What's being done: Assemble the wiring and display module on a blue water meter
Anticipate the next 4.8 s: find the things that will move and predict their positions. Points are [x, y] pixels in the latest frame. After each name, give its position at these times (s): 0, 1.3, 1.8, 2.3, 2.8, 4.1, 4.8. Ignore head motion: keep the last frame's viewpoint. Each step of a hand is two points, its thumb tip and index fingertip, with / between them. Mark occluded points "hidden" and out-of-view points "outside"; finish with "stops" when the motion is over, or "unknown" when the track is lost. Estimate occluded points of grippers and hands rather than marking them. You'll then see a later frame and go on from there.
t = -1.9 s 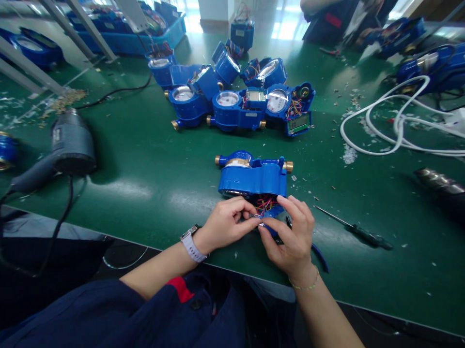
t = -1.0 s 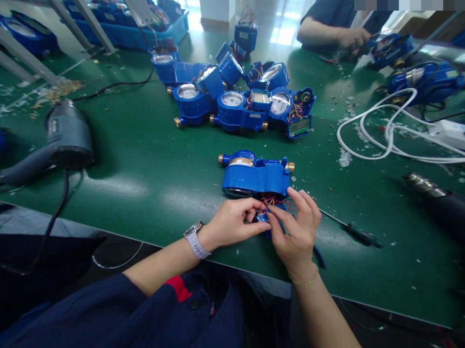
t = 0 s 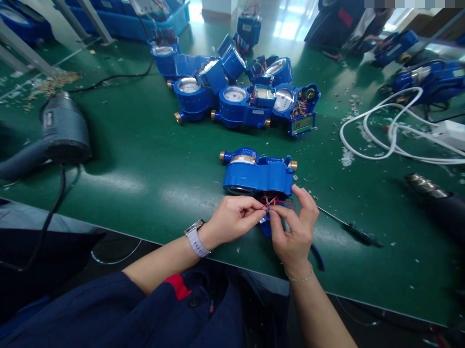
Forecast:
blue display module with colored wires: [269, 220] [266, 220] [268, 220] [268, 220] [269, 220] [258, 215] [256, 215]
left hand: [265, 212]/[266, 213] [262, 203]/[261, 211] [262, 208]/[266, 212] [262, 210]/[267, 217] [261, 212]/[266, 217] [252, 206]/[251, 204] [250, 204]/[247, 201]
right hand: [273, 209]/[270, 208] [272, 213]/[275, 210] [255, 214]/[265, 212] [256, 213]/[266, 212] [261, 212]/[265, 213] [254, 206]/[252, 207] [256, 210]/[256, 202]

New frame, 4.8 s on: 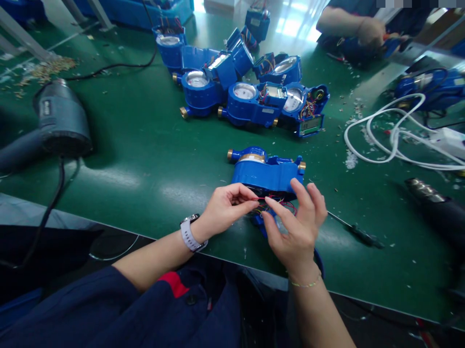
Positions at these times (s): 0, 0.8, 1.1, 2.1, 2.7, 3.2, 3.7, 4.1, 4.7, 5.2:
left hand: [260, 205]/[256, 201] [260, 206]/[258, 205] [261, 206]/[259, 205] [259, 202]/[257, 207] [260, 202]/[258, 207] [262, 210]/[254, 214] [263, 213]/[261, 212] [258, 205]/[259, 205] [255, 203]/[258, 200] [258, 207]/[259, 205]
right hand: [266, 211]/[266, 203] [262, 206]/[259, 205] [267, 206]/[266, 206] [280, 215]/[280, 220] [265, 208]/[264, 210] [284, 219]/[280, 212] [269, 209]/[268, 208] [271, 213]/[269, 214] [269, 218]/[269, 222] [262, 212]/[261, 203]

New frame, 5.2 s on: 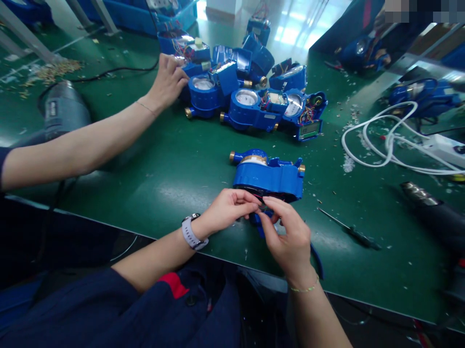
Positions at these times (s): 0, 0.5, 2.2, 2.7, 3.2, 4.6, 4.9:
blue display module with colored wires: [264, 218] [264, 219] [258, 215] [260, 212] [253, 221] stops

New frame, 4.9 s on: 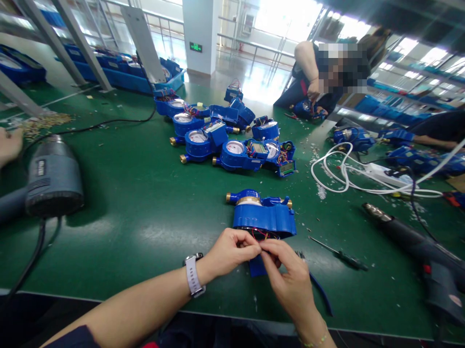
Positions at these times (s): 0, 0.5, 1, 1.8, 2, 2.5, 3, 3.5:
blue display module with colored wires: [258, 262] [259, 262] [260, 261] [263, 262] [264, 261] [261, 263] [263, 262] [268, 263]
left hand: [262, 249]/[259, 255] [266, 248]/[257, 253] [262, 244]/[260, 253] [259, 251]/[265, 252] [261, 254]/[262, 249] [260, 254]/[268, 248] [263, 251]/[263, 255] [263, 249]/[260, 256]
right hand: [265, 252]/[258, 249] [263, 251]/[258, 250] [265, 250]/[258, 249] [270, 253]/[267, 254] [272, 252]/[269, 255] [268, 255]/[266, 257] [272, 254]/[270, 255] [299, 250]/[294, 252]

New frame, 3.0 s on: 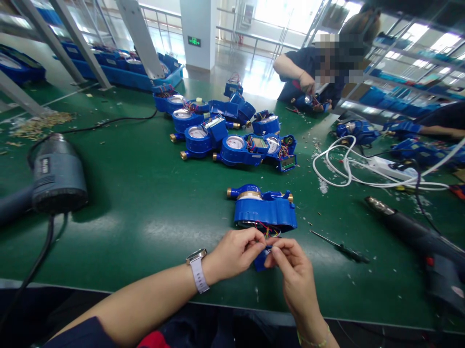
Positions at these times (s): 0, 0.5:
right hand: [273, 246]/[271, 248] [299, 243]/[295, 245]

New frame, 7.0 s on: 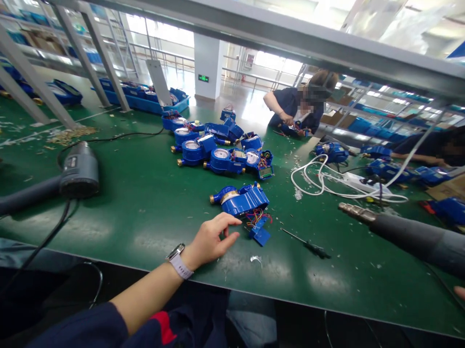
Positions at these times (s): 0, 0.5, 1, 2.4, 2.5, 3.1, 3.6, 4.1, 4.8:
blue display module with colored wires: [260, 231] [263, 230] [264, 229] [261, 222] [261, 222] [260, 221] [260, 223] stops
left hand: [236, 233]/[240, 225] [256, 233]/[258, 230] [252, 234]/[253, 235] [251, 231]/[251, 232] [250, 230]/[250, 232] [251, 235]/[252, 234] stops

